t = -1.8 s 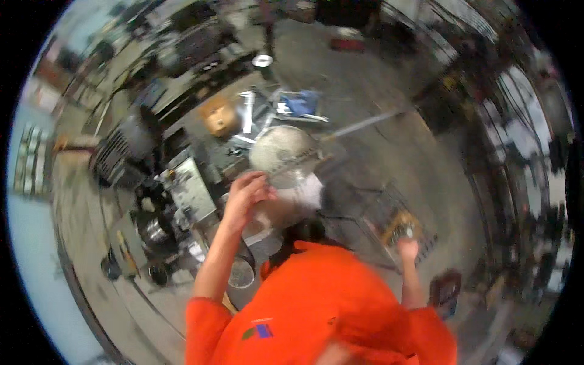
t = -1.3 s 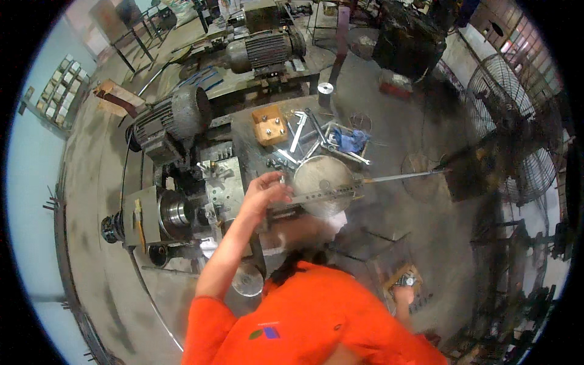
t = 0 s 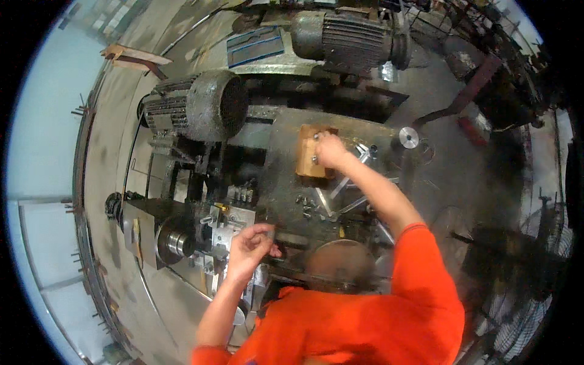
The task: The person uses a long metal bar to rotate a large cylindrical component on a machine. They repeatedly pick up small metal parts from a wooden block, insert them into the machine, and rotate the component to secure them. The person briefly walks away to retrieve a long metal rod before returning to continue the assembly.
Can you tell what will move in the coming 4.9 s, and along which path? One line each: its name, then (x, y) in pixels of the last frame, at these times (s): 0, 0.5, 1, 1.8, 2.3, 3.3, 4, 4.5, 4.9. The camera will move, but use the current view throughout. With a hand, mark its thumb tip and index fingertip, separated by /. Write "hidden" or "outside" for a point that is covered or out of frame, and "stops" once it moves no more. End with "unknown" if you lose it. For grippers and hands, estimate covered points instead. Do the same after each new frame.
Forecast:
small metal part: (270, 235) (270, 255) (263, 266) (250, 274) (247, 279) (238, 285) (224, 302) (223, 301) (218, 290)
small metal part: hidden hidden hidden hidden hidden hidden hidden (315, 133) (283, 177)
left hand: (270, 242)/(271, 229) (269, 262)/(270, 249) (261, 272)/(261, 260) (253, 280)/(253, 269) (246, 284)/(246, 273) (238, 292)/(238, 282) (227, 308)/(225, 297) (225, 306)/(223, 296) (221, 298)/(221, 288)
right hand: (320, 159)/(323, 150) (349, 151)/(345, 145) (347, 147)/(349, 139) (321, 156)/(318, 141) (339, 140)/(339, 134) (318, 156)/(316, 149) (314, 145)/(317, 141) (319, 138)/(320, 137) (301, 196)/(284, 187)

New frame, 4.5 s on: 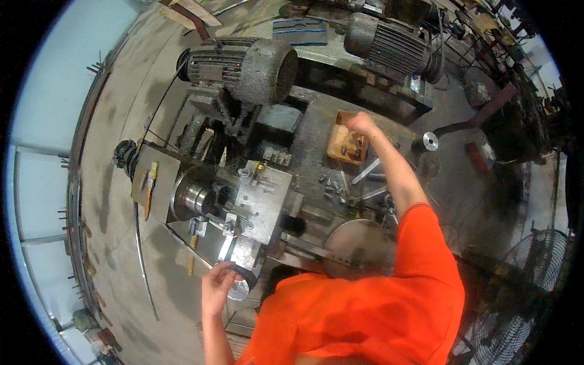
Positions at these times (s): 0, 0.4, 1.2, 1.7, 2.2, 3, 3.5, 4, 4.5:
small metal part: (232, 269) (231, 255) (205, 258) hidden hidden hidden hidden hidden hidden
small metal part: (345, 123) (325, 147) (198, 265) (222, 196) (225, 192) (227, 193) hidden hidden hidden
long curved metal lever: (141, 258) (141, 258) (141, 258) (135, 253) (146, 236) (128, 232) (130, 236) stops
straight metal lever on disc: hidden hidden (410, 295) (410, 295) (410, 295) (410, 295) (410, 295) (410, 295) (424, 275)
left hand: (234, 275)/(233, 264) (233, 264)/(234, 254) (206, 263)/(210, 266) (139, 247)/(136, 238) (157, 268)/(153, 265) (129, 250)/(125, 247) (154, 232)/(152, 226) (198, 218)/(196, 215) (168, 225)/(166, 215)
right hand: (348, 128)/(349, 128) (338, 168)/(323, 157) (211, 291)/(204, 282) (226, 206)/(231, 200) (223, 185)/(228, 191) (219, 179)/(224, 181) (245, 229)/(245, 224) (331, 311)/(331, 308) (415, 281)/(429, 266)

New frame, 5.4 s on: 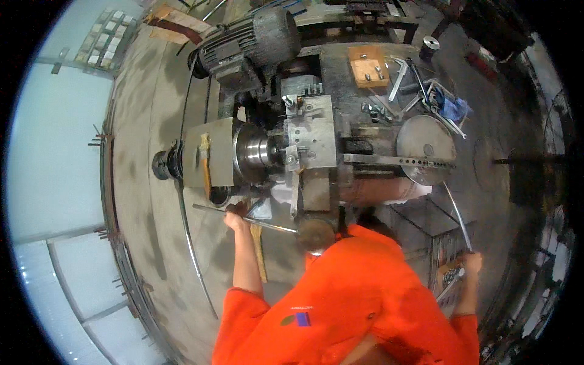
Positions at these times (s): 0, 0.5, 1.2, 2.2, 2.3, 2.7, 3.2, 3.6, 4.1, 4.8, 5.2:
straight metal lever on disc: (460, 222) (451, 227) (446, 226) (444, 227) (443, 227) (442, 227) (441, 229) (440, 229) (437, 230) (467, 215) (495, 167)
right hand: (468, 255)/(472, 255) (453, 264)/(459, 265) (447, 266)/(452, 269) (443, 267)/(448, 272) (443, 268)/(448, 272) (440, 271)/(444, 273) (436, 272)/(441, 276) (434, 273)/(438, 276) (431, 274)/(435, 276) (467, 223)/(476, 212) (484, 169)/(493, 152)

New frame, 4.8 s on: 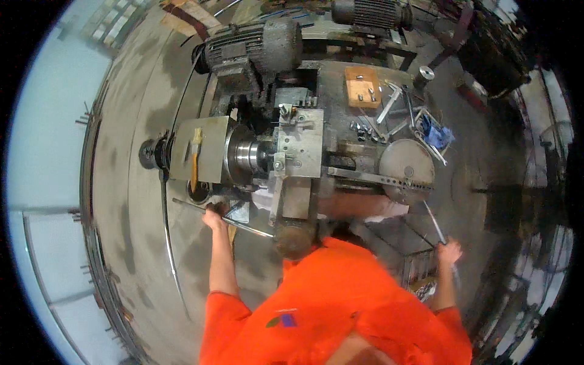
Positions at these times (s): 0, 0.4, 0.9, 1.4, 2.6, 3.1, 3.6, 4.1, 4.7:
small metal part: hidden hidden hidden hidden (302, 106) (350, 85) (356, 78) stops
small metal part: (360, 98) (360, 98) (360, 98) (360, 98) (360, 98) (358, 97) (356, 95) (360, 95) (290, 205)
long curved metal lever: (169, 246) (169, 246) (169, 246) (169, 246) (182, 245) (183, 258) stops
straight metal lever on disc: (441, 235) (472, 192) stops
left hand: (211, 203)/(212, 203) (212, 207)/(216, 205) (236, 212)/(235, 209) (241, 218)/(237, 215) (201, 285)/(199, 288) (222, 302)/(216, 301) (229, 298)/(223, 295) (233, 297)/(226, 294) (280, 199)/(298, 199)
right hand: (441, 243)/(450, 234) (461, 194)/(472, 179) (419, 247)/(422, 240) (415, 212)/(415, 204) (313, 117)/(312, 110) (351, 88)/(352, 86) (353, 96)/(354, 92) (358, 91)/(360, 91) (317, 219)/(296, 209)

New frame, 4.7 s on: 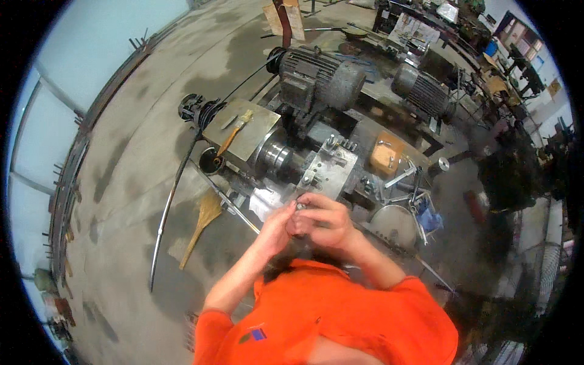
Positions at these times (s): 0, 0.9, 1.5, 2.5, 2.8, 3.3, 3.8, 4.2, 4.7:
small metal part: (300, 206) (300, 166) (299, 163) (299, 157) hidden hidden hidden hidden hidden
long curved metal lever: (165, 214) (163, 212) (175, 190) (151, 177) (150, 174) (165, 184) stops
straight metal lever on disc: (435, 274) (435, 274) (435, 274) (435, 274) (435, 274) (435, 274) (435, 274) (436, 278) (407, 302)
left hand: (289, 201)/(302, 210) (184, 196)/(185, 187) (176, 225)/(170, 220) (146, 201)/(145, 197) (163, 191)/(161, 183) (227, 204)/(226, 200) (216, 197)/(211, 191) (200, 192)/(199, 186) (212, 179)/(212, 183)
right hand: (313, 230)/(301, 213) (299, 177)/(300, 172) (301, 168)/(303, 165) (300, 156)/(304, 156) (312, 173)/(314, 169) (338, 262)/(342, 247) (244, 303)/(235, 289) (425, 262)/(435, 248) (405, 306)/(410, 303)

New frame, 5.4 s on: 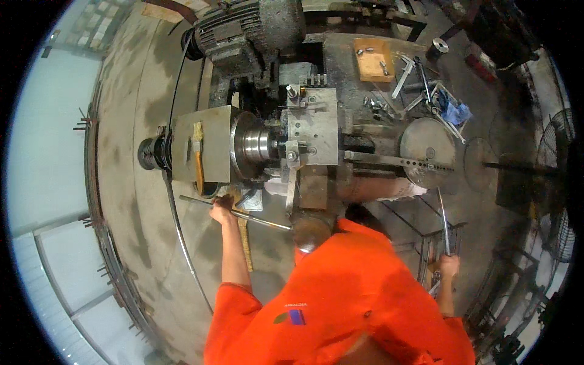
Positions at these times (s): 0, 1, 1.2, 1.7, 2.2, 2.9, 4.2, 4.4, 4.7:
straight metal lever on disc: (445, 224) (440, 224) (439, 224) (439, 224) (438, 225) (434, 226) (444, 220) (470, 198) (492, 186)
steel lathe tool slide: (313, 127) (312, 123) (312, 123) (311, 124) (311, 123) (310, 123) (309, 125) (313, 125) (327, 120)
right hand: (444, 257)/(450, 260) (434, 256)/(438, 262) (434, 257)/(436, 261) (434, 256)/(439, 262) (433, 259)/(438, 263) (428, 261)/(432, 266) (443, 244)/(447, 244) (474, 213)/(481, 209) (468, 198)/(481, 185)

